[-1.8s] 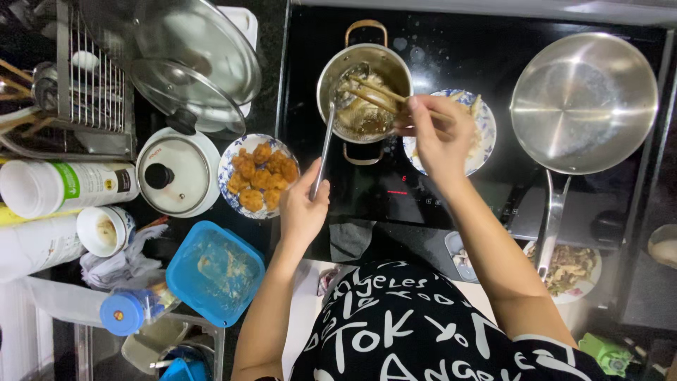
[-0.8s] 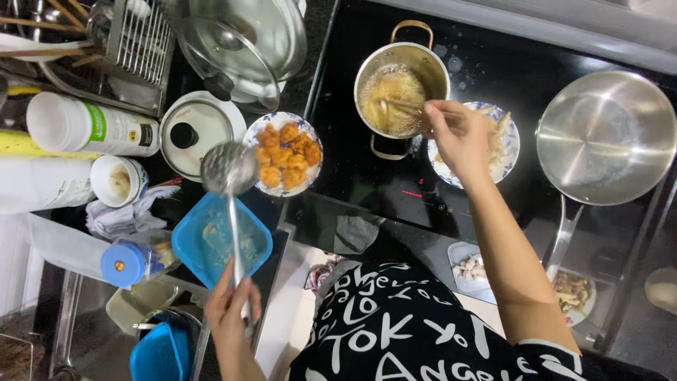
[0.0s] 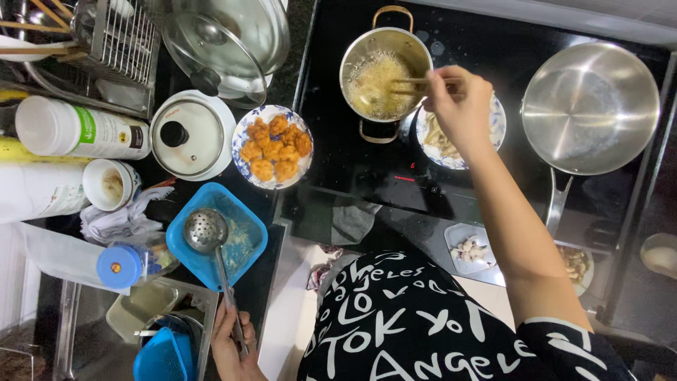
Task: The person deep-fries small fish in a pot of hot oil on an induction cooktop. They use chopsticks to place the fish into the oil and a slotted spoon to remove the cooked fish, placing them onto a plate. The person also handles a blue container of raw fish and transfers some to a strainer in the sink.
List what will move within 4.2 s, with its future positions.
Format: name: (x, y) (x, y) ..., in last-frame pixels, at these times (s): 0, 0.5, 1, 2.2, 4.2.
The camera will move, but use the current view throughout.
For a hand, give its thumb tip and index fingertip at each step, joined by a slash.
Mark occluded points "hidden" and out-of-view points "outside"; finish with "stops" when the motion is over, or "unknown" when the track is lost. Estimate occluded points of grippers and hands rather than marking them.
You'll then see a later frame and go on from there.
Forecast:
metal slotted spoon: (219, 256) (233, 249) (234, 242) (231, 250) (231, 250)
long wooden cooking chopsticks: (421, 87) (412, 74) (426, 72) (425, 73) (468, 31)
left hand: (230, 307)/(229, 293) (237, 296)/(239, 281) (235, 289)/(244, 281) (248, 349)/(224, 351) outside
right hand: (428, 71)/(426, 74) (413, 70)/(415, 69) (426, 60)/(428, 63) (413, 114)/(406, 108) (332, 227)/(342, 204)

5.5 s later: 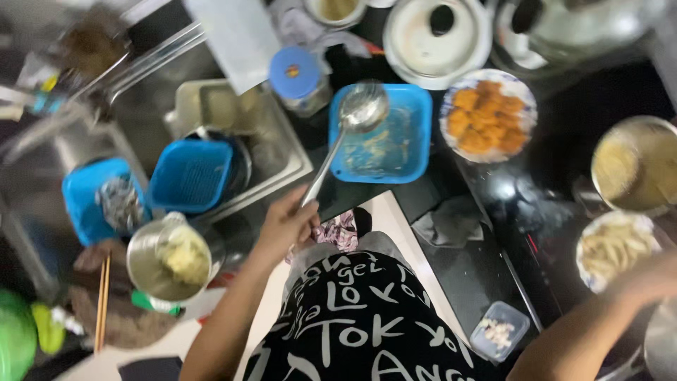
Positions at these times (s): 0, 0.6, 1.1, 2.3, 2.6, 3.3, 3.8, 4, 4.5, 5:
metal slotted spoon: (342, 135) (82, 219) (104, 236) (104, 234) (106, 235) (119, 234) (102, 240) (108, 238) (121, 236) (125, 241)
long wooden cooking chopsticks: (666, 197) (340, 198) (197, 195) (178, 200) (168, 193) (171, 196) (193, 190) (193, 184) (176, 184) (182, 202)
left hand: (317, 204)/(316, 185) (42, 297)/(54, 266) (99, 272)/(86, 254) (75, 271)/(88, 250) (73, 276)/(87, 258) (87, 272)/(103, 262) (79, 278)/(91, 261) (94, 266)/(101, 254) (110, 263)/(118, 261) (106, 266)/(116, 259)
right hand: outside/(661, 220) (365, 204)/(354, 203) (153, 196)/(166, 203) (144, 202)/(149, 209) (139, 196)/(150, 207) (138, 199)/(147, 204) (158, 186)/(167, 192) (161, 180)/(169, 186) (144, 183)/(154, 190) (151, 204)/(157, 204)

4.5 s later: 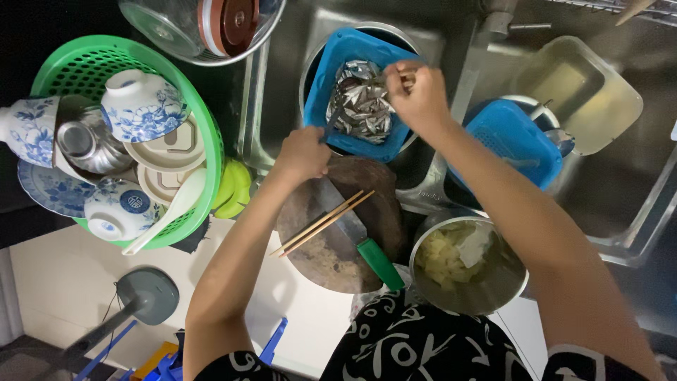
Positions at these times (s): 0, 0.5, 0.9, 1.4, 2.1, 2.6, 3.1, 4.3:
metal slotted spoon: (329, 119) (326, 124) (326, 127) (308, 144) (447, 141) outside outside outside
long wooden cooking chopsticks: (392, 78) (389, 104) (392, 106) (396, 110) outside outside outside outside
blue square plastic container: (654, 343) (654, 343) (654, 343) (654, 343) (654, 343) (654, 343) (654, 343) outside
scoop of small raw fish: hidden (349, 109) (349, 109) (329, 124) (535, 119) outside outside outside
left hand: (321, 148)/(324, 147) (312, 146)/(317, 141) (315, 149)/(318, 142) (268, 184)/(279, 170) (346, 215)/(364, 181) (608, 227)/(673, 189) (598, 193)/(601, 168) (645, 161)/(625, 161)
right hand: (387, 69)/(387, 81) (383, 98)/(384, 99) (387, 102)/(388, 105) (413, 98)/(401, 99) outside outside outside outside

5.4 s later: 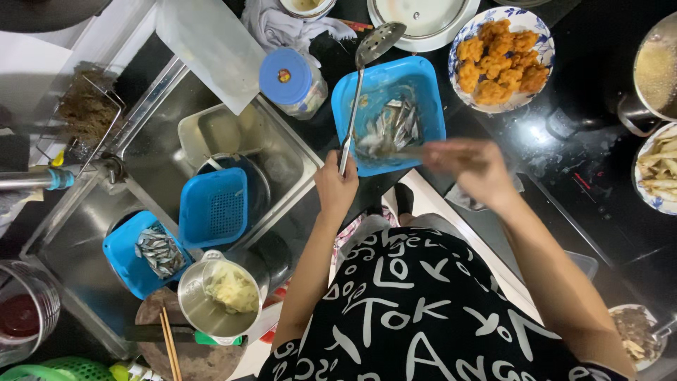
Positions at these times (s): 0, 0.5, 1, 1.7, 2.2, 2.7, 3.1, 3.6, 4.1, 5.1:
long wooden cooking chopsticks: (428, 156) (416, 162) (422, 126) (443, 114) (450, 132) (440, 144) (407, 165) (417, 138) (447, 128) (443, 128)
scoop of small raw fish: (391, 127) (386, 133) (390, 130) (390, 125) (389, 132) (375, 130) (378, 127) (390, 118) (389, 125) (387, 124)
right hand: (435, 157)/(426, 146) (418, 173)/(411, 156) (420, 136)/(415, 131) (449, 121)/(440, 106) (450, 140)/(445, 136) (450, 131)/(445, 140) (411, 166)/(406, 158) (412, 142)/(409, 129) (451, 121)/(444, 116) (441, 136)/(439, 125)

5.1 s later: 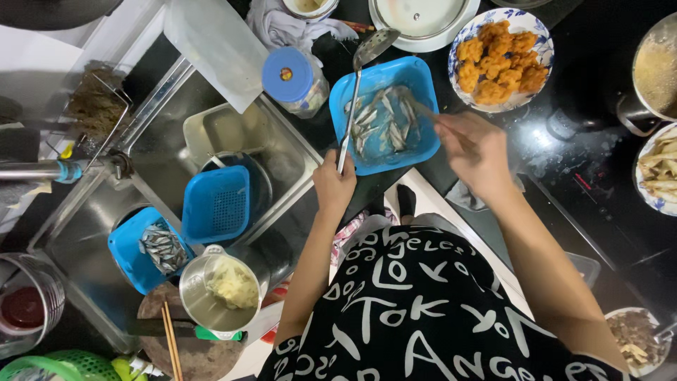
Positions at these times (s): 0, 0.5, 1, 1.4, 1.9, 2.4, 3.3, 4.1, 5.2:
metal slotted spoon: (357, 79) (360, 79) (357, 81) (358, 82) (355, 80) (357, 80) (358, 77) (370, 97) (370, 91)
long wooden cooking chopsticks: (440, 123) (405, 133) (432, 135) (415, 129) (398, 149) (432, 127) (430, 161) (423, 164) (443, 134)
scoop of small raw fish: (385, 119) (378, 125) (386, 123) (388, 114) (388, 114) (395, 111) (385, 102) (380, 119) (391, 124)
right hand: (438, 131)/(436, 120) (396, 145)/(386, 130) (435, 127)/(429, 121) (404, 138)/(400, 127) (397, 157)/(386, 147) (435, 137)/(415, 129) (433, 166)/(428, 156) (425, 176)/(424, 164) (442, 144)/(442, 131)

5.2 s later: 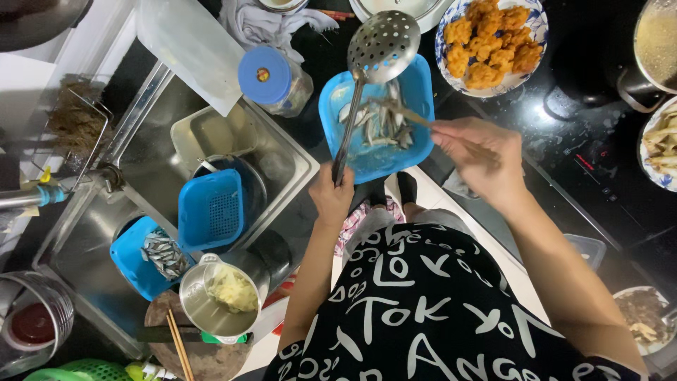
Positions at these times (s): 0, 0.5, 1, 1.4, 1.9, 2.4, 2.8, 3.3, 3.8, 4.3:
metal slotted spoon: (359, 87) (356, 88) (352, 87) (349, 83) (353, 82) (357, 84) (355, 81) (349, 77) (348, 77) (336, 80)
long wooden cooking chopsticks: (436, 129) (433, 147) (425, 159) (423, 165) (434, 141) (417, 156) (423, 159) (417, 151) (381, 155) (394, 116)
blue square plastic container: (377, 117) (373, 120) (371, 121) (375, 119) (375, 117) (377, 119) (378, 120) (372, 113) (377, 115) (363, 117)
scoop of small raw fish: (382, 123) (386, 122) (378, 128) (379, 122) (379, 115) (384, 128) (381, 143) (372, 131) (385, 120) (379, 125)
right hand: (436, 140)/(435, 126) (437, 164)/(430, 151) (431, 166)/(427, 160) (428, 163)/(425, 163) (437, 141)/(433, 136) (419, 179)/(413, 163) (429, 171)/(426, 163) (418, 160)/(414, 149) (397, 177)/(392, 165) (397, 140)/(396, 122)

